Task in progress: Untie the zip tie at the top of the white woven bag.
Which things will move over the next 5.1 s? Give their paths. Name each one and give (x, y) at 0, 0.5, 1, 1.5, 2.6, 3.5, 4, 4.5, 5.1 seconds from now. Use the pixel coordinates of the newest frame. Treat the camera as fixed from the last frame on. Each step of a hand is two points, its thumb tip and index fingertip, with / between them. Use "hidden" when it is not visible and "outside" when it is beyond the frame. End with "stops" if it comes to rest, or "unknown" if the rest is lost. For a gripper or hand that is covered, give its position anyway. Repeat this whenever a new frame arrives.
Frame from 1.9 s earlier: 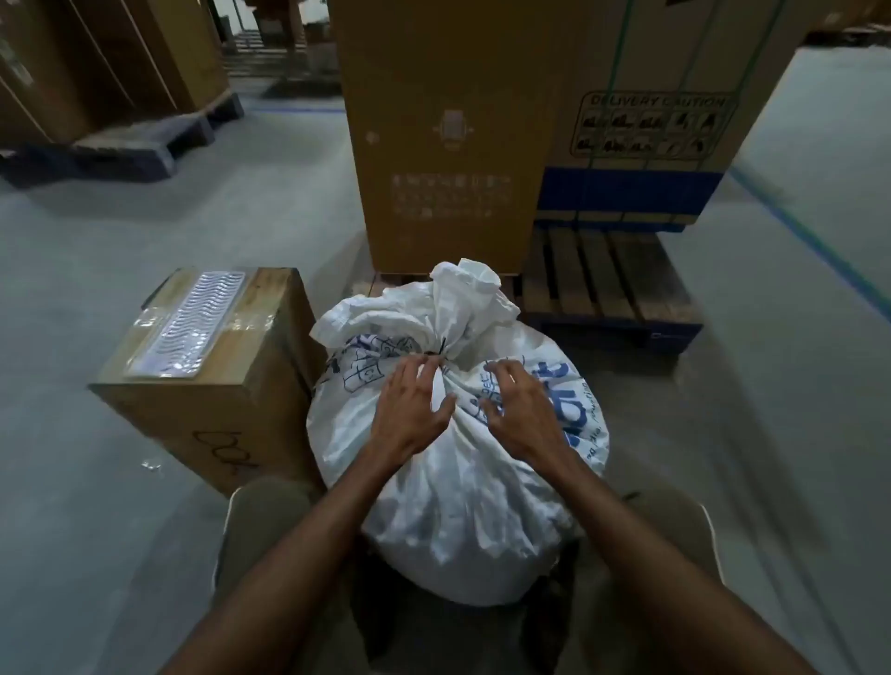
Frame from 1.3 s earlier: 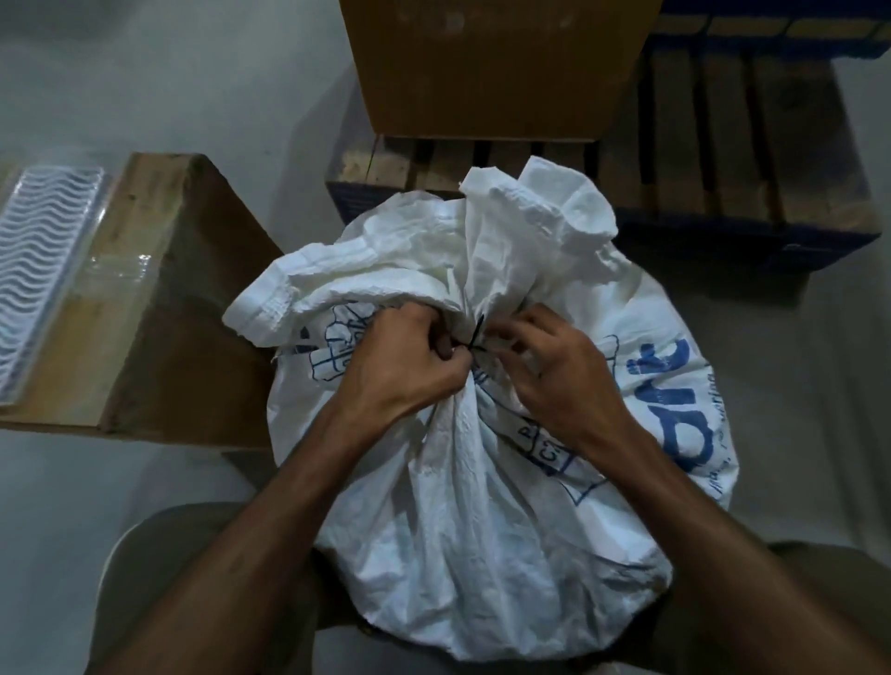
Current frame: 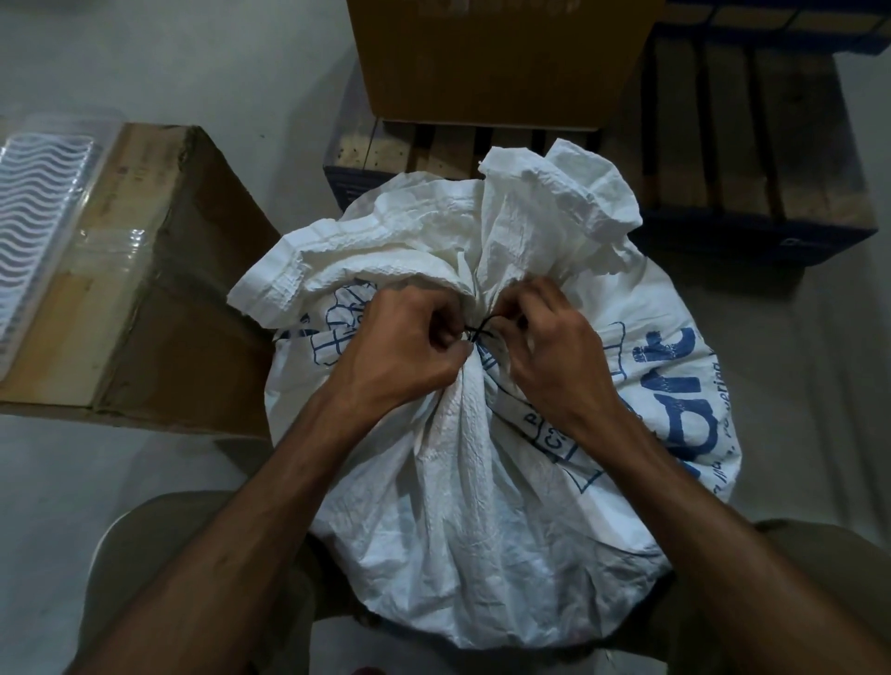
white woven bag: (494, 411) (494, 412) (492, 413) (492, 413) (487, 401) (486, 402) (492, 402) (495, 396) (493, 390)
black zip tie: (476, 331) (478, 336) (472, 342) (471, 342) (462, 327) (459, 329) (468, 326) (479, 320) (485, 314)
left hand: (463, 344)/(463, 338) (462, 344)/(460, 343) (461, 353)/(451, 354) (457, 351)/(447, 356) (454, 300)/(452, 314) (431, 333)/(447, 316) (453, 325)/(457, 313) (467, 322)/(468, 307) (461, 318)/(475, 302)
right hand: (502, 319)/(503, 306) (498, 322)/(504, 313) (486, 329)/(493, 323) (486, 333)/(495, 326) (491, 327)/(490, 322) (483, 333)/(484, 325) (486, 330)/(493, 327) (495, 324)/(502, 322) (510, 313)/(514, 317)

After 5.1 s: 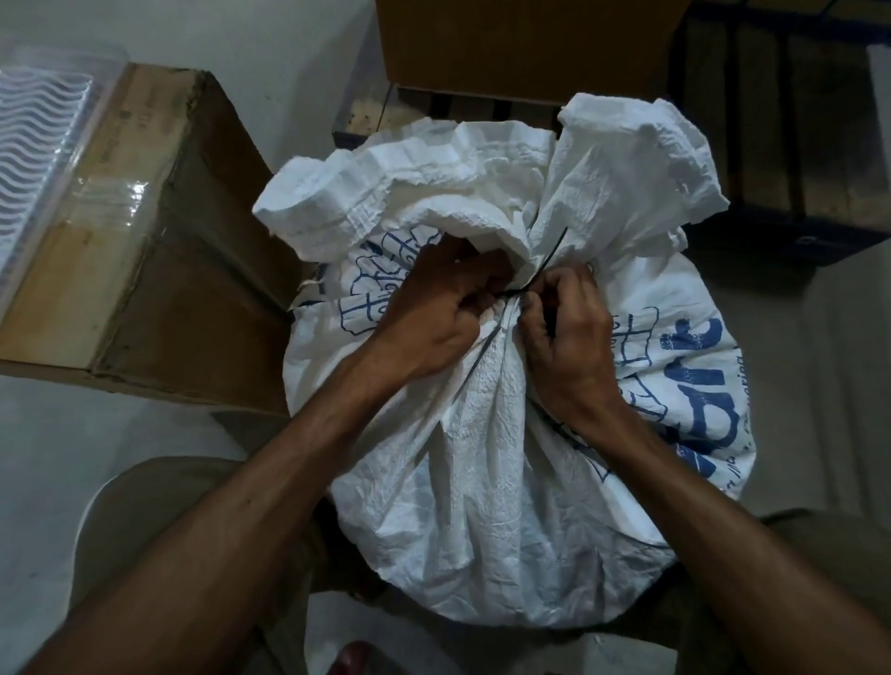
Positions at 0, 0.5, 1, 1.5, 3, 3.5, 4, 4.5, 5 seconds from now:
white woven bag: (511, 373) (506, 376) (506, 376) (504, 374) (505, 383) (500, 399) stops
black zip tie: (512, 292) (514, 293) (518, 294) (516, 293) (544, 342) (665, 553) outside (230, 528) outside
left hand: (485, 296)/(498, 280) (494, 296)/(495, 287) (500, 298)/(499, 284) (506, 296)/(501, 291) (487, 330)/(483, 314) (569, 511)/(584, 511) outside (48, 641)/(83, 629) outside
right hand: (536, 294)/(540, 298) (535, 296)/(542, 301) (537, 291)/(541, 302) (535, 292)/(540, 303) (563, 343)/(579, 365) (764, 599)/(796, 662) outside (465, 338)/(464, 342) (16, 70)/(36, 53)

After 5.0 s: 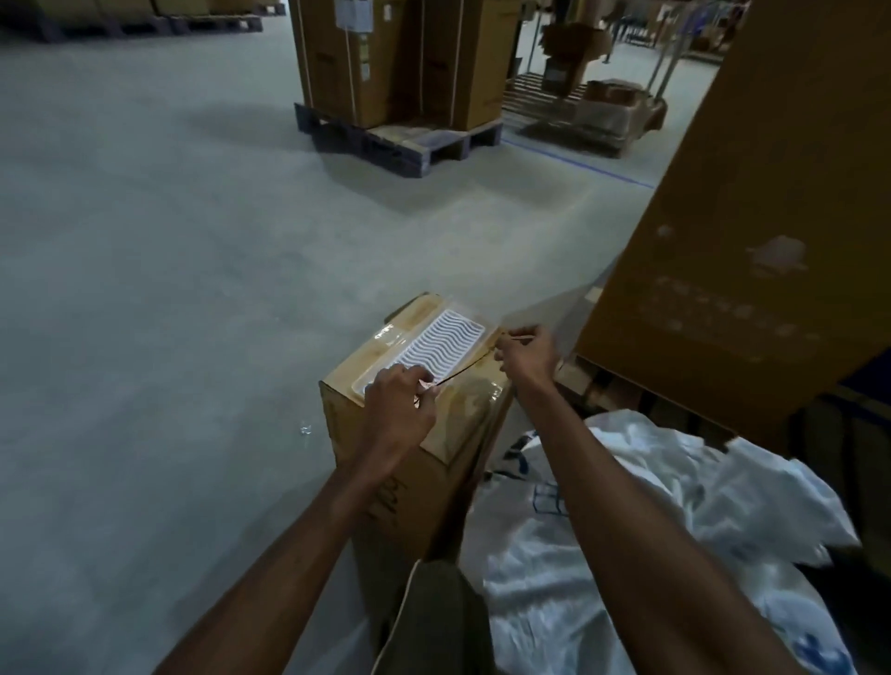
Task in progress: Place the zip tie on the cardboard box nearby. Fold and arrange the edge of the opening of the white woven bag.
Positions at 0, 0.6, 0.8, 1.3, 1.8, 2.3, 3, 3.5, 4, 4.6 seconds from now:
white woven bag: (654, 550) (654, 550) (654, 550) (654, 550) outside outside outside outside outside outside
black zip tie: (466, 366) (441, 353) (443, 350) (424, 369) stops
left hand: (434, 386)/(432, 381) (423, 366)/(414, 355) (424, 368)/(415, 355) (546, 422)/(542, 416) (671, 483)/(631, 432) (690, 508)/(648, 456) (755, 549)/(698, 493) (682, 613)/(655, 627) outside outside
right hand: (498, 338)/(509, 336) (459, 324)/(467, 316) (463, 324)/(470, 318) (574, 404)/(578, 398) (706, 507)/(712, 460) (740, 533)/(766, 468) (795, 590)/(861, 571) outside outside outside

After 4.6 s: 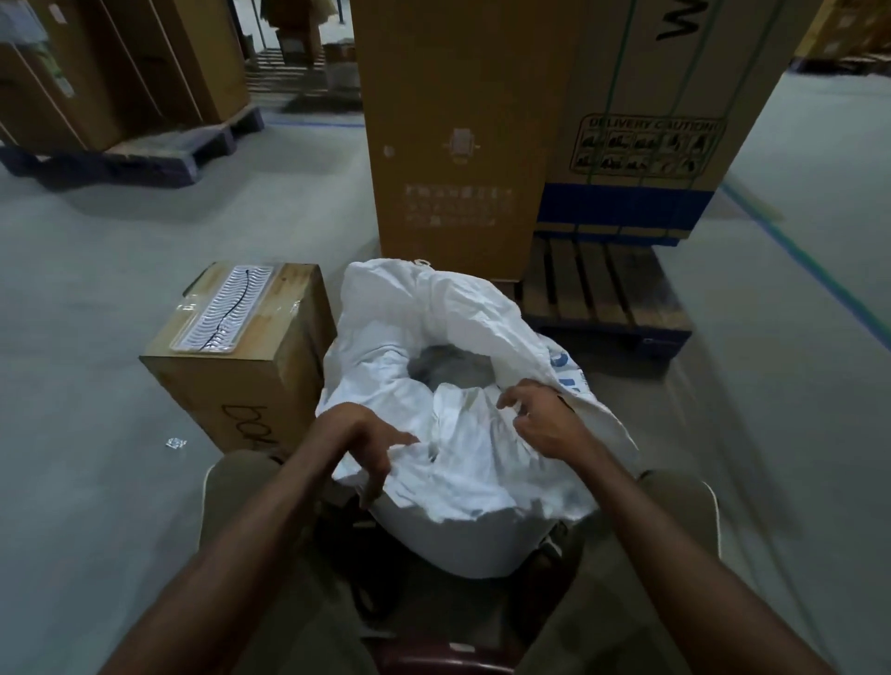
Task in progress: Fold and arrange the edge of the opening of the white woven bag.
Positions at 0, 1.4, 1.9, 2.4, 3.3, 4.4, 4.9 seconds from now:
white woven bag: (466, 420) (469, 437) (471, 475) (445, 435) (455, 434) stops
left hand: (382, 497)/(406, 449) (438, 335)/(447, 308) (434, 344)/(433, 318) (405, 315)/(402, 313) (445, 346)/(444, 313) (445, 325)/(440, 337) (455, 325)/(449, 311)
right hand: (526, 423)/(499, 410) (480, 349)/(484, 328) (553, 374)/(540, 343) (481, 332)/(489, 275) (492, 329)/(491, 334) (464, 315)/(467, 326) (477, 336)/(479, 333)

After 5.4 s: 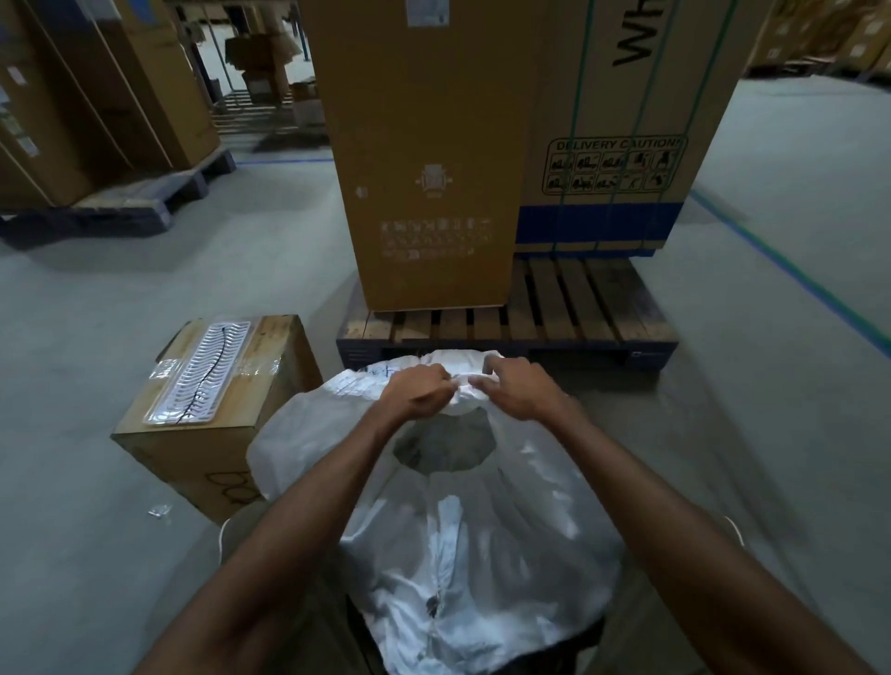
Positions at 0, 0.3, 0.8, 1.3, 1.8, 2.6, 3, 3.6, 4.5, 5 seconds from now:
white woven bag: (452, 508) (461, 522) (456, 555) (454, 541) (455, 542) (464, 522) (474, 514) (467, 497) (472, 492) (480, 497)
left hand: (453, 378)/(442, 399) (476, 368)/(456, 384) (455, 415)/(460, 425) (498, 436)/(498, 395) (494, 385)/(466, 405) (516, 367)/(498, 385) (563, 393)/(547, 407) (566, 381)/(561, 378) (563, 375)/(552, 356) (539, 368)/(537, 362)
right hand: (470, 379)/(489, 387) (491, 402)/(491, 402) (471, 400)/(480, 423) (509, 395)/(502, 423) (506, 411)/(531, 424) (537, 417)/(555, 432) (548, 443)/(563, 441) (594, 377)/(572, 398) (592, 416)/(617, 410) (660, 413)/(630, 413)

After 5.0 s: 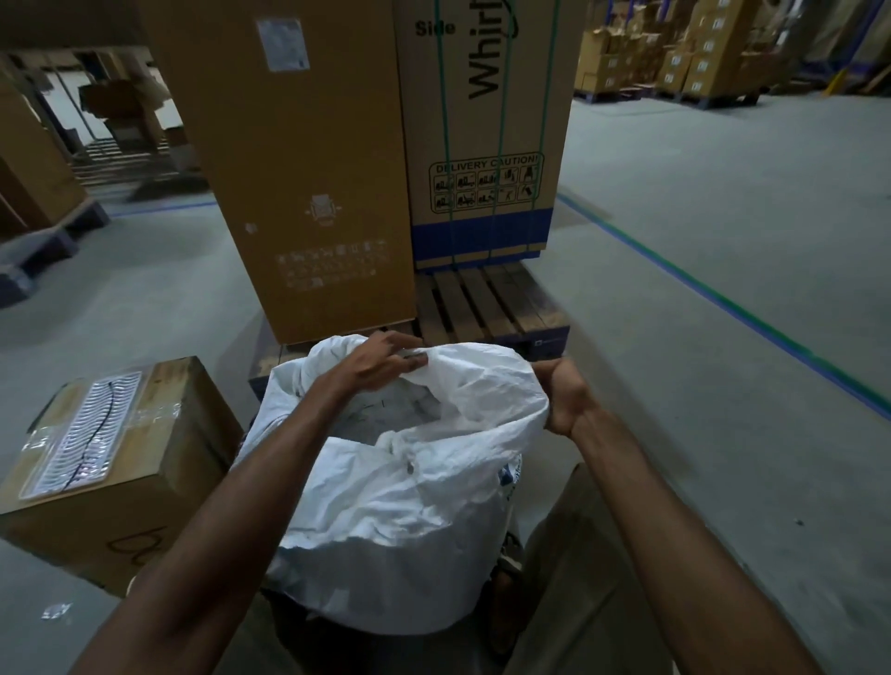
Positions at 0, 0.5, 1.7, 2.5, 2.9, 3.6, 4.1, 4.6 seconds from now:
white woven bag: (393, 480) (382, 476) (384, 480) (384, 468) (388, 469) (396, 449) (385, 455) (374, 459)
left hand: (426, 355)/(427, 352) (428, 331)/(425, 352) (459, 350)/(423, 371) (474, 330)/(464, 339) (482, 335)/(464, 341) (504, 356)/(487, 315) (470, 399)/(475, 406) (461, 434)/(457, 410)
right hand: (528, 373)/(504, 377) (460, 336)/(478, 321) (468, 385)/(484, 375) (483, 345)/(458, 342) (490, 347)/(484, 373) (519, 362)/(497, 358) (488, 352)/(489, 379) (496, 375)/(477, 382)

